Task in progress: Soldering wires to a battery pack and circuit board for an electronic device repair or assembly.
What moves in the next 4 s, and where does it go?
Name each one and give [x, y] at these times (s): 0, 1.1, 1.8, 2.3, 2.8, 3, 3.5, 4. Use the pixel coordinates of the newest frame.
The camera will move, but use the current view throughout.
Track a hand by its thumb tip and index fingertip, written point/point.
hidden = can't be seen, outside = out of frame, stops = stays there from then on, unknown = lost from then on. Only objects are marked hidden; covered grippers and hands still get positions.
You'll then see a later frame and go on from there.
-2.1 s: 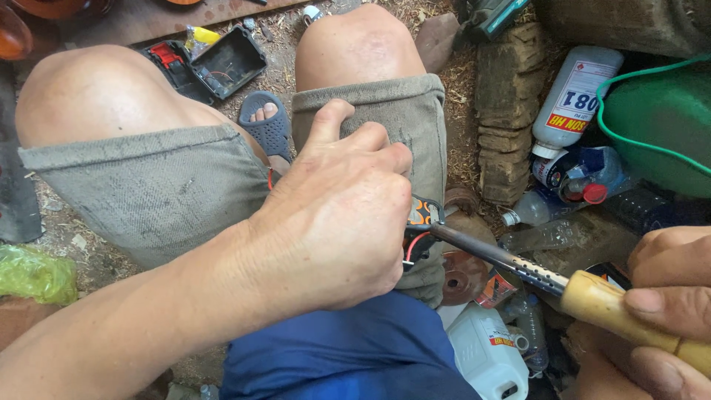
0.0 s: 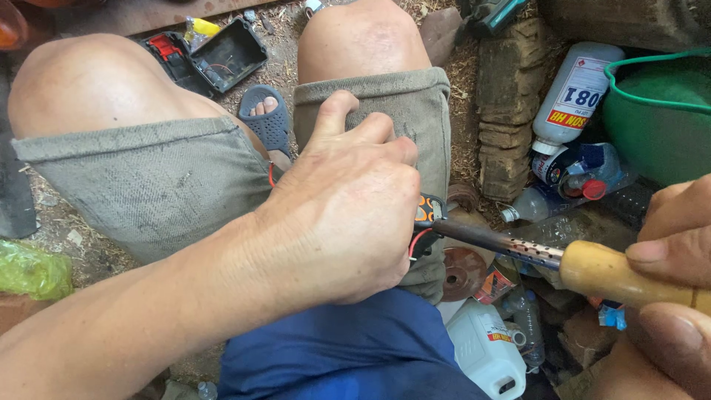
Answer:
left hand: [390, 244]/[377, 219] [395, 241]/[380, 213] [400, 237]/[384, 213] [404, 237]/[381, 212] [394, 234]/[377, 213] [393, 232]/[379, 212] [400, 235]/[381, 212] [401, 235]/[380, 213]
right hand: [647, 310]/[647, 240] [635, 316]/[637, 245] [631, 316]/[629, 245] unknown

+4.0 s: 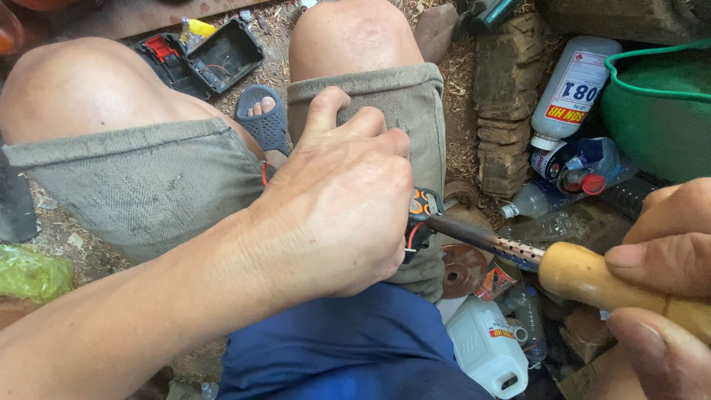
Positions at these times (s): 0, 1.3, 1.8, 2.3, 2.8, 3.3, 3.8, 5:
soldering iron with wooden handle: [555, 267] [574, 263] [567, 262] [560, 261] [557, 257] [558, 256] [567, 259] [688, 113]
battery pack with wired circuit boards: [420, 222] [420, 220] [418, 221] [419, 222] [420, 222] [422, 221] [418, 226] [360, 196]
left hand: [394, 236]/[373, 214] [395, 236]/[373, 210] [391, 237]/[370, 210] [395, 237]/[373, 211] [396, 237]/[373, 209] [396, 239]/[374, 212] [392, 234]/[376, 208] [356, 177]/[348, 163]
right hand: [610, 315]/[623, 247] [633, 313]/[648, 244] unknown

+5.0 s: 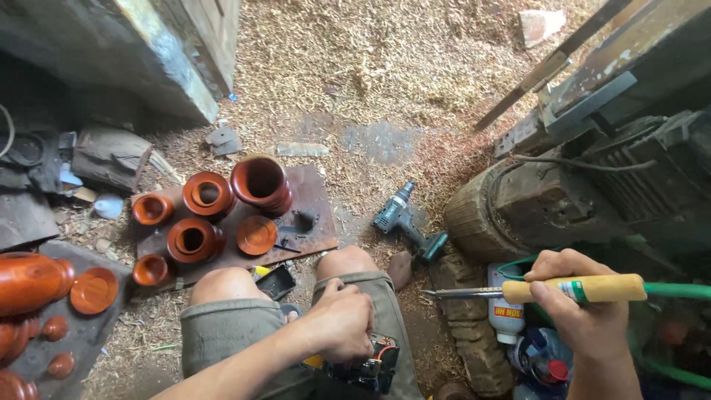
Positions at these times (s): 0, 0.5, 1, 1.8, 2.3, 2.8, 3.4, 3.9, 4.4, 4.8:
soldering iron with wooden handle: [522, 291] [535, 285] [596, 261] [432, 319] [425, 320] [423, 320] [428, 316] [426, 316] [433, 311] [434, 350]
battery pack with wired circuit boards: [367, 366] [372, 373] [381, 374] [394, 345] [390, 344] [392, 345] [397, 340] [396, 340] [380, 345] [377, 352]
left hand: [362, 350]/[357, 341] [379, 350]/[370, 345] [390, 350]/[379, 343] [370, 343]/[372, 335] [370, 343]/[369, 334] [369, 341]/[368, 336] [381, 343]/[367, 326] [377, 344]/[364, 328] [306, 356]/[297, 348] [343, 345]/[347, 323]
right hand: [535, 288]/[536, 285] [553, 269]/[552, 273] [637, 295]/[604, 284] outside/[430, 349] [385, 396]/[420, 346] [384, 395]/[419, 346] [388, 389]/[422, 346] [387, 389]/[423, 346] [397, 387]/[432, 342] outside/[432, 386]

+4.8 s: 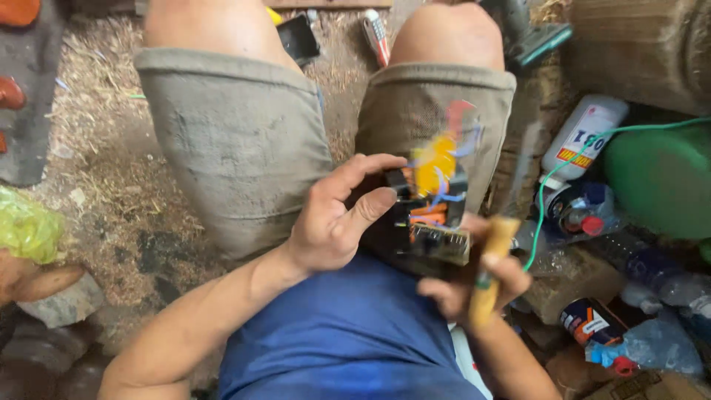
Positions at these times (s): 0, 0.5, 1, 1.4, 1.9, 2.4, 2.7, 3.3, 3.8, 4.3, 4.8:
soldering iron with wooden handle: [507, 219] [581, 260] [535, 233] [522, 246] [528, 231] [544, 214] [593, 257] [547, 325] [539, 309] stops
battery pack with wired circuit boards: [431, 206] [438, 209] [427, 206] [425, 199] [440, 194] [439, 192] [438, 189] [430, 182] [437, 177] [430, 180] [426, 182]
left hand: [391, 191]/[398, 159] [417, 195]/[424, 162] [382, 190]/[378, 183] [391, 227]/[394, 207] [431, 229]/[436, 216] [438, 225]/[440, 215] [435, 228]/[439, 217] [427, 214]/[429, 211] [430, 214]/[429, 210] [425, 215]/[423, 212] [427, 215]/[412, 221]
right hand: [420, 283]/[492, 259] [491, 285]/[529, 296] [419, 269]/[501, 275] [410, 264]/[487, 289] [415, 255]/[500, 276] [426, 258]/[518, 258] [549, 342]/[580, 314] [605, 350]/[571, 318] [614, 342]/[576, 320] [603, 366]/[582, 336] [609, 363]/[594, 329]

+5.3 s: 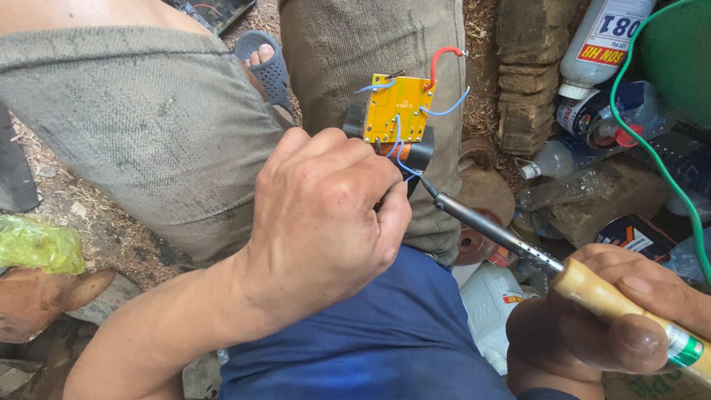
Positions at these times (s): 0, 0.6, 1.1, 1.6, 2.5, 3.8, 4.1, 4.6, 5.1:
soldering iron with wooden handle: [569, 274] [564, 272] [563, 270] [566, 273] [571, 266] [690, 184] [539, 85] [484, 92] [520, 60]
battery pack with wired circuit boards: [392, 150] [391, 147] [393, 146] [394, 144] [394, 140] [397, 139] [390, 142] [374, 147] [374, 144]
left hand: [400, 191]/[386, 199] [400, 185]/[381, 200] [406, 187]/[385, 199] [407, 185]/[385, 197] [405, 177]/[393, 181] [403, 180]/[392, 185] [398, 185]/[385, 186] [394, 188]/[378, 187] [387, 181]/[374, 186]
right hand: [676, 321]/[657, 278] [629, 281]/[599, 285] [624, 279]/[585, 286] [661, 293]/[635, 268] [648, 322]/[646, 270] [641, 293]/[581, 229] [418, 176]/[488, 179] [393, 170]/[433, 183] [419, 160]/[476, 154]

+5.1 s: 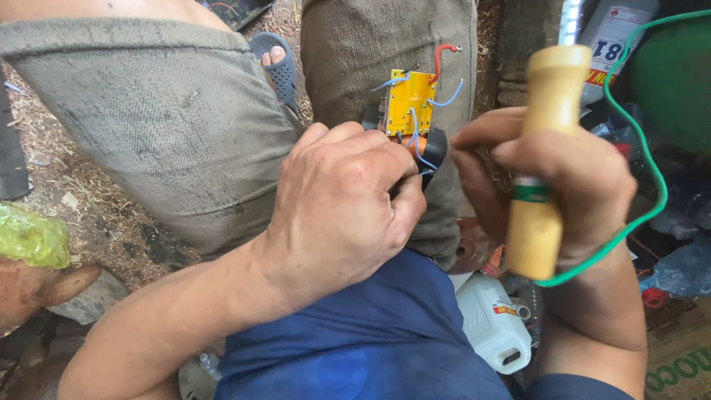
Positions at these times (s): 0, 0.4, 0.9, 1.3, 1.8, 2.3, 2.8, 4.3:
soldering iron with wooden handle: [559, 72] [543, 89] [534, 69] [595, 91] [594, 123] [574, 112] [550, 119] [555, 191]
battery pack with wired circuit boards: [407, 144] [410, 143] [409, 143] [410, 138] [412, 139] [410, 143] [395, 179] [400, 190]
left hand: [417, 181]/[404, 185] [420, 181]/[407, 184] [418, 183]/[407, 184] [417, 176]/[406, 179] [420, 179]/[408, 179] [418, 189]/[406, 183] [316, 197]/[314, 169] [397, 241]/[385, 198]
right hand: [449, 162]/[514, 157] [431, 177]/[499, 166] [443, 149]/[504, 136] [475, 159]/[568, 167] [482, 168]/[563, 187] [459, 182]/[543, 183] [453, 191]/[516, 190] [433, 228]/[497, 246]

